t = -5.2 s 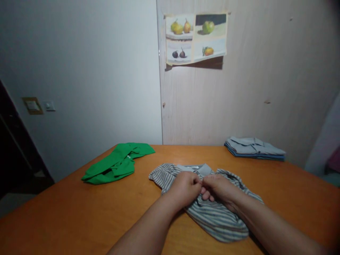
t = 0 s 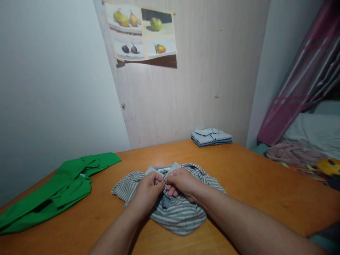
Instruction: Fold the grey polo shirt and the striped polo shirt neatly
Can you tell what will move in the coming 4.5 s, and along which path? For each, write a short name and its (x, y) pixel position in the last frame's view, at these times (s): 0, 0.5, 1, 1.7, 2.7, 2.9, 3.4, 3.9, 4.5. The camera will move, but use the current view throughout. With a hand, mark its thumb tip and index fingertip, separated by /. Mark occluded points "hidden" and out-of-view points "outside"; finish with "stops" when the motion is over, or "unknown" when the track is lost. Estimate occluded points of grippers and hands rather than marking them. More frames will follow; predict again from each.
grey and white striped polo shirt: (173, 202) (173, 202) (172, 202) (173, 201) (173, 200) (172, 200) (168, 198) (169, 191) (170, 197)
left hand: (164, 184)/(163, 184) (164, 185)/(162, 185) (165, 184)/(164, 185) (167, 182)/(164, 182) (166, 178)/(159, 169) (161, 176)/(159, 172) (129, 164)/(126, 164) unknown
right hand: (167, 184)/(167, 185) (165, 186)/(167, 189) (168, 185)/(167, 186) (168, 181)/(169, 180) (170, 180)/(170, 174) (170, 181)/(170, 174) (183, 163)/(184, 160) (192, 154)/(193, 151) (179, 163)/(182, 153)

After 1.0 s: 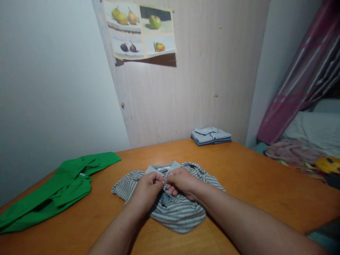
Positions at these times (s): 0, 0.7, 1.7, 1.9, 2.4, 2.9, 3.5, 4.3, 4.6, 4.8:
grey and white striped polo shirt: (172, 200) (172, 200) (172, 199) (172, 199) (167, 197) (169, 190) (170, 196) stops
left hand: (164, 183)/(164, 184) (166, 181)/(163, 181) (166, 177)/(159, 168) (160, 175)/(159, 171) (128, 163)/(126, 163) unknown
right hand: (167, 184)/(167, 185) (168, 180)/(168, 179) (170, 179)/(170, 173) (169, 180)/(169, 173) (182, 162)/(183, 159) (191, 153)/(193, 150) (179, 162)/(181, 152) (182, 170)/(180, 165) (182, 162)/(181, 160) (185, 164)/(185, 162)

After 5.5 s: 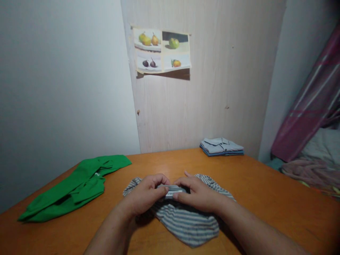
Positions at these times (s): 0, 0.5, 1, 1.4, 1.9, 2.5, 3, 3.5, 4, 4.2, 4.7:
left hand: (169, 191)/(169, 192) (165, 193)/(168, 191) (162, 198)/(167, 192) (162, 198)/(167, 191) (163, 198)/(168, 192) (164, 200)/(169, 194) (164, 202)/(168, 199) (169, 197)/(166, 198) (172, 187)/(170, 190) (174, 194)/(176, 184) (172, 189)/(174, 192)
right hand: (175, 198)/(172, 191) (188, 193)/(182, 189) (188, 195)/(181, 188) (187, 197)/(183, 192) (184, 198)/(183, 194) (181, 184)/(186, 192) (181, 183)/(186, 190) (179, 188)/(184, 192) (185, 190)/(183, 190) (184, 183)/(182, 182) (183, 181)/(181, 180)

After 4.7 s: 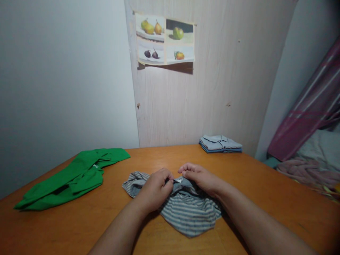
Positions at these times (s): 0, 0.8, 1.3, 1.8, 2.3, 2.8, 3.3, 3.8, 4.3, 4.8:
grey and white striped polo shirt: (181, 203) (184, 200) (181, 198) (176, 197) (180, 198) (181, 197) (182, 197) (181, 194) (183, 197) (179, 195)
left hand: (171, 182)/(173, 185) (175, 187)/(174, 190) (164, 177)/(162, 181) (128, 161)/(128, 161) (166, 172)/(167, 169) (167, 185)/(157, 195) (177, 189)/(169, 200) (145, 181)/(139, 188) (170, 175)/(175, 166) (157, 163)/(157, 168)
right hand: (182, 175)/(180, 174) (192, 156)/(191, 159) (197, 156)/(198, 161) (190, 169)/(191, 172) (196, 181)/(195, 180) (195, 169)/(196, 167) (198, 165)/(196, 160) (200, 163)/(199, 159) (197, 166)/(196, 162) (195, 170)/(192, 164)

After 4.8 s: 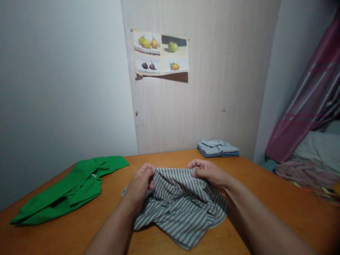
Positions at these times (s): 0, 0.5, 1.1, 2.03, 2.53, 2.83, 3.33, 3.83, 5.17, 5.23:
left hand: (155, 170)/(156, 175) (142, 166)/(141, 173) (138, 169)/(139, 173) (142, 167)/(142, 173) (145, 167)/(143, 174) (144, 167)/(143, 174) (144, 168)/(143, 174) (146, 168)/(145, 173) (142, 186)/(140, 185) (142, 185)/(140, 186)
right hand: (193, 177)/(190, 171) (197, 165)/(200, 164) (197, 163)/(197, 162) (199, 157)/(199, 157) (200, 158)/(200, 158) (200, 158)/(201, 158) (200, 158)/(201, 157) (202, 158)/(204, 158) (201, 159)/(202, 162) (200, 160)/(202, 164)

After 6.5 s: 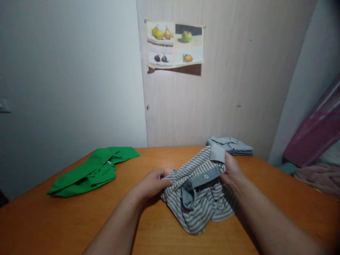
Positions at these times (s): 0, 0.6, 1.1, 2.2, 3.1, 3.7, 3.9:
grey and white striped polo shirt: (198, 190) (196, 180) (197, 191) (189, 184) (186, 184) (187, 196) (185, 195)
left hand: (175, 181)/(170, 181) (141, 152)/(143, 152) (151, 152)/(153, 162) (151, 153)/(148, 156) (140, 155)/(137, 155) (190, 177)/(187, 175) (182, 168)/(181, 170)
right hand: (213, 148)/(210, 149) (222, 147)/(218, 147) (224, 149)/(224, 150) (218, 150)/(216, 150) (206, 154)/(205, 156) (190, 168)/(190, 171) (187, 172)/(189, 174)

